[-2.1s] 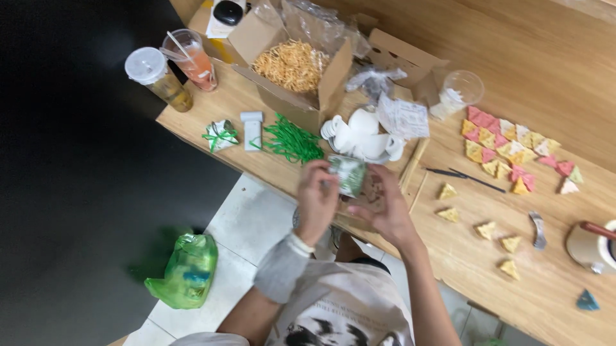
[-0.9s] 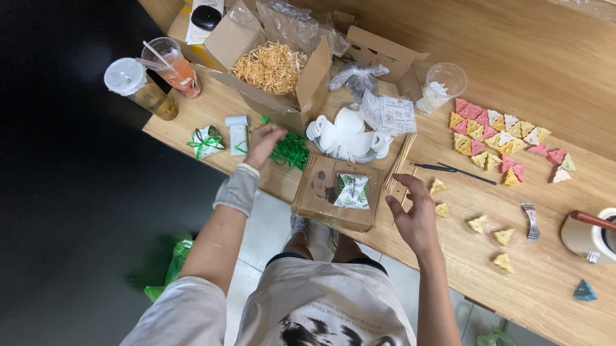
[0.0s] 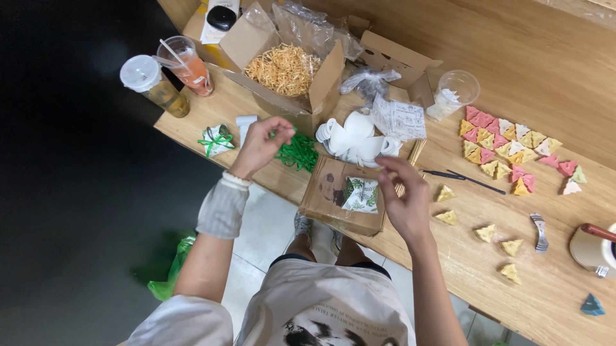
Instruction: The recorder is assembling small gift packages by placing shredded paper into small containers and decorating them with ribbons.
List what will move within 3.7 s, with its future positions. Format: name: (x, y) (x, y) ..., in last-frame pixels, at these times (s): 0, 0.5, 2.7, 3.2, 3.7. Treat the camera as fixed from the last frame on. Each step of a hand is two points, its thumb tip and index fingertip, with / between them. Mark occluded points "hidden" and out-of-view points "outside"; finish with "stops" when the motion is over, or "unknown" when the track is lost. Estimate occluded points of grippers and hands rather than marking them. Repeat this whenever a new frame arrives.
green ribbon strip: (286, 137) (340, 160) (376, 194) (385, 195) (384, 196)
left hand: (293, 132)/(293, 132) (327, 161)/(330, 159) (333, 187)/(329, 186) (340, 188)/(337, 187) (341, 186)/(337, 185)
right hand: (382, 177)/(379, 160) (351, 159)/(348, 154) (544, 273)/(512, 283) unknown

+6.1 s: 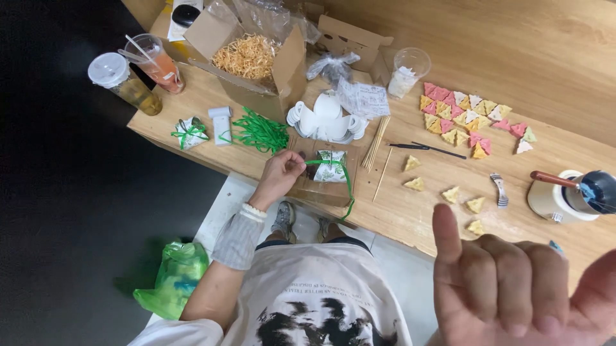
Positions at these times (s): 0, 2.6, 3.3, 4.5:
left hand: (304, 165)/(300, 164) (292, 172)/(289, 170) (287, 170)/(284, 170) (318, 182)/(311, 172)
right hand: outside/(546, 326) (542, 235)/(473, 334) (384, 158)/(382, 161) (337, 197)/(337, 196)

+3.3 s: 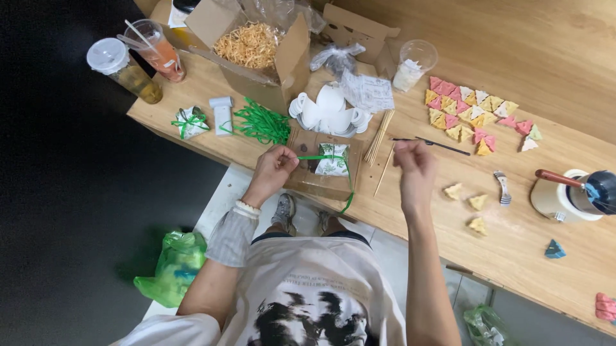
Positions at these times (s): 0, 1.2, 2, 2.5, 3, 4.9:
green ribbon strip: (344, 161) (347, 162) (334, 167) (345, 166) (340, 159) (321, 159)
left hand: (296, 161)/(293, 161) (326, 175)/(320, 164) (325, 166)/(321, 161) (331, 163)/(335, 161) (333, 162)/(332, 164) unknown
right hand: (400, 153)/(397, 156) (346, 191)/(345, 190) (342, 169)/(339, 168) (349, 170)/(351, 167) (363, 165)/(359, 166) unknown

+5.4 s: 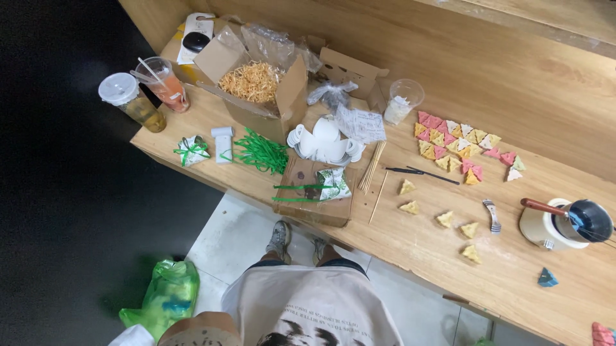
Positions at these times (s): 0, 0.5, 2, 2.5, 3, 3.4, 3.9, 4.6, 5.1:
green ribbon strip: (310, 187) (310, 187) (310, 187) (310, 187) (322, 187) (321, 185) (323, 197) (328, 203) (323, 201)

